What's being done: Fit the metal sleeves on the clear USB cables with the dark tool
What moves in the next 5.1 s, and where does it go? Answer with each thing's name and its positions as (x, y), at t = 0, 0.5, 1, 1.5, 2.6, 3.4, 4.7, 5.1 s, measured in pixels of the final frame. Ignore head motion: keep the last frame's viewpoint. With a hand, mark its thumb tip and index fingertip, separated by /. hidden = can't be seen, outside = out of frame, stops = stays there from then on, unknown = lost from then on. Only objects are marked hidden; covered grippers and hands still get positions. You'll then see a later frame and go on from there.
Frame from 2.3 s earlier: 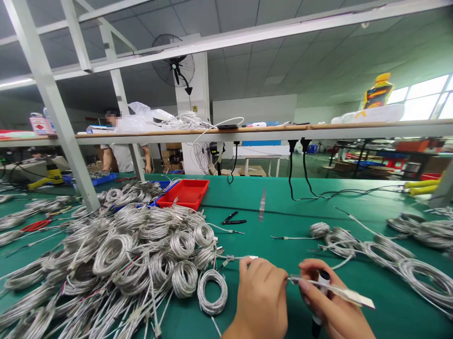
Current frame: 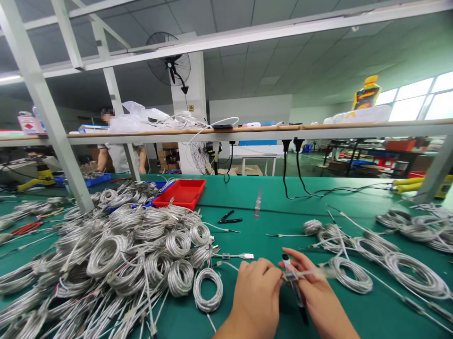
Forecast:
dark marker-like tool: (296, 290) (297, 294) (294, 284) (290, 285) (284, 272) (306, 271) hidden hidden
coiled clear USB cable with metal sleeve: (289, 275) (294, 283) (296, 291) (295, 291) (290, 286) (298, 296) (311, 262) (309, 262)
left hand: (274, 278)/(283, 285) (285, 292)/(289, 287) (291, 304)/(291, 299) (290, 303)/(291, 300) (289, 295)/(289, 296) (297, 307)/(294, 303) (300, 315)/(297, 308) (300, 315)/(295, 310)
right hand: (284, 263)/(282, 249) (292, 257)/(279, 257) (290, 264)/(274, 260) (284, 264)/(285, 285) (282, 269)/(278, 273) (292, 260)/(292, 274) (290, 260)/(291, 281) (291, 262)/(292, 284)

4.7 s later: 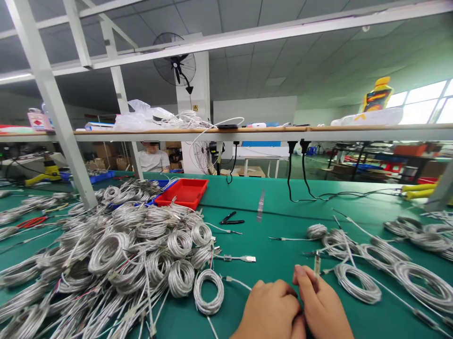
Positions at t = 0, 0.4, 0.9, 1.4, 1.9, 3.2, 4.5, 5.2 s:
coiled clear USB cable with metal sleeve: (316, 268) (314, 268) (313, 269) (310, 270) (314, 271) (311, 269) (312, 272) (323, 277)
right hand: (294, 266)/(295, 288) (295, 267)/(295, 290) (293, 270)/(294, 292) (296, 270)/(288, 287) (294, 271)/(288, 288) (292, 269)/(289, 290) (300, 269)/(289, 287) (303, 268)/(291, 283)

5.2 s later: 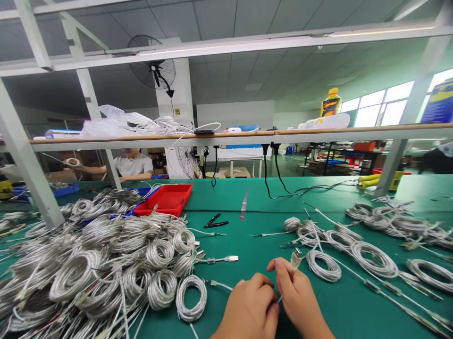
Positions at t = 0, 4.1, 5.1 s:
dark marker-like tool: hidden (280, 263) (282, 249)
coiled clear USB cable with metal sleeve: (293, 264) (253, 298) (249, 258)
left hand: (274, 309)/(278, 306) (246, 264)/(246, 258) (251, 258)/(252, 262)
right hand: (276, 258)/(268, 274) (276, 261)/(271, 265) (278, 243)/(277, 256)

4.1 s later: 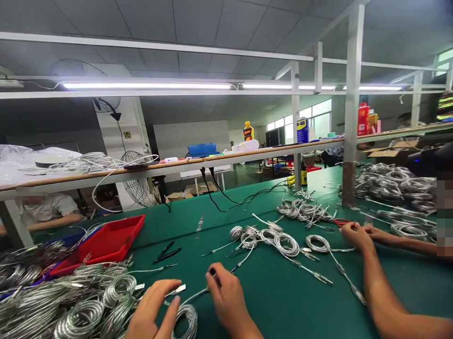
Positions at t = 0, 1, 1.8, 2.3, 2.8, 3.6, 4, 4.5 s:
dark marker-like tool: (214, 274) (220, 259) (211, 279) (208, 291) (206, 288) (209, 290) (209, 289) (211, 285)
coiled clear USB cable with metal sleeve: (184, 322) (191, 281) (204, 286) (212, 300) (211, 297) (212, 300) (210, 298) (213, 295)
left hand: (177, 289)/(183, 282) (190, 279)/(194, 283) (199, 285)/(202, 298) (202, 292)/(206, 312) (202, 290)/(205, 314) (201, 292)/(203, 310) (201, 292)/(201, 309) (201, 292)/(205, 306)
right hand: (209, 274)/(208, 279) (216, 255)/(217, 268) (204, 283)/(207, 287) (200, 299)/(207, 305) (198, 293)/(205, 308) (198, 304)/(211, 305) (201, 302)/(208, 303) (203, 299)/(210, 298)

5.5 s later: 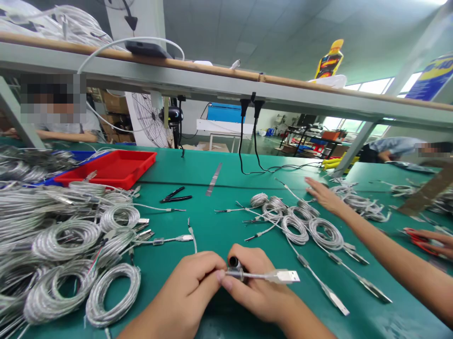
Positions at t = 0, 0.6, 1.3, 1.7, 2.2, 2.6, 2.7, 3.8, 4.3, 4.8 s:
dark marker-like tool: (234, 263) (240, 253) (242, 257) (238, 264) (236, 266) (236, 265) (236, 264) (235, 265) (241, 247) (238, 258)
coiled clear USB cable with metal sleeve: (234, 274) (227, 261) (229, 260) (236, 277) (238, 277) (237, 276) (238, 272) (235, 276) (230, 256) (234, 268)
left hand: (225, 270)/(223, 291) (218, 261)/(222, 270) (215, 264)/(226, 263) (215, 270)/(224, 283) (216, 270)/(225, 285) (215, 271)/(227, 280) (214, 271)/(227, 280) (217, 271)/(224, 291) (212, 263)/(223, 252) (219, 265)/(225, 278)
right hand: (217, 276)/(233, 277) (232, 252)/(236, 272) (237, 246)/(235, 271) (222, 281)/(236, 278) (221, 278)/(241, 279) (221, 276)/(238, 279) (222, 273)/(238, 278) (218, 277)/(237, 279) (237, 243)/(242, 269) (225, 270)/(235, 275)

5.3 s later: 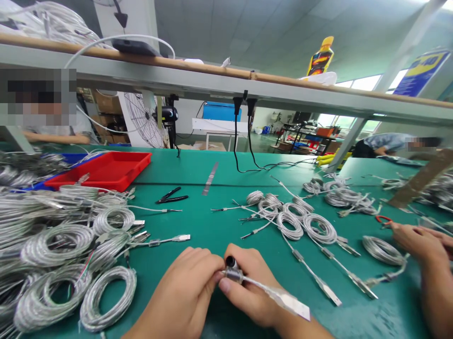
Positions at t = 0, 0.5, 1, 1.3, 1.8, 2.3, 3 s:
dark marker-like tool: (231, 263) (231, 266) (233, 263) (236, 262) (237, 262) (233, 261) (238, 250)
coiled clear USB cable with metal sleeve: (234, 275) (236, 276) (234, 274) (232, 273) (232, 274) (228, 273) (225, 264)
right hand: (217, 281)/(231, 279) (219, 280)/(234, 284) (216, 278)/(232, 280) (225, 285)/(234, 279) (229, 277)/(233, 281) (218, 286)/(222, 268) (231, 248)/(231, 268)

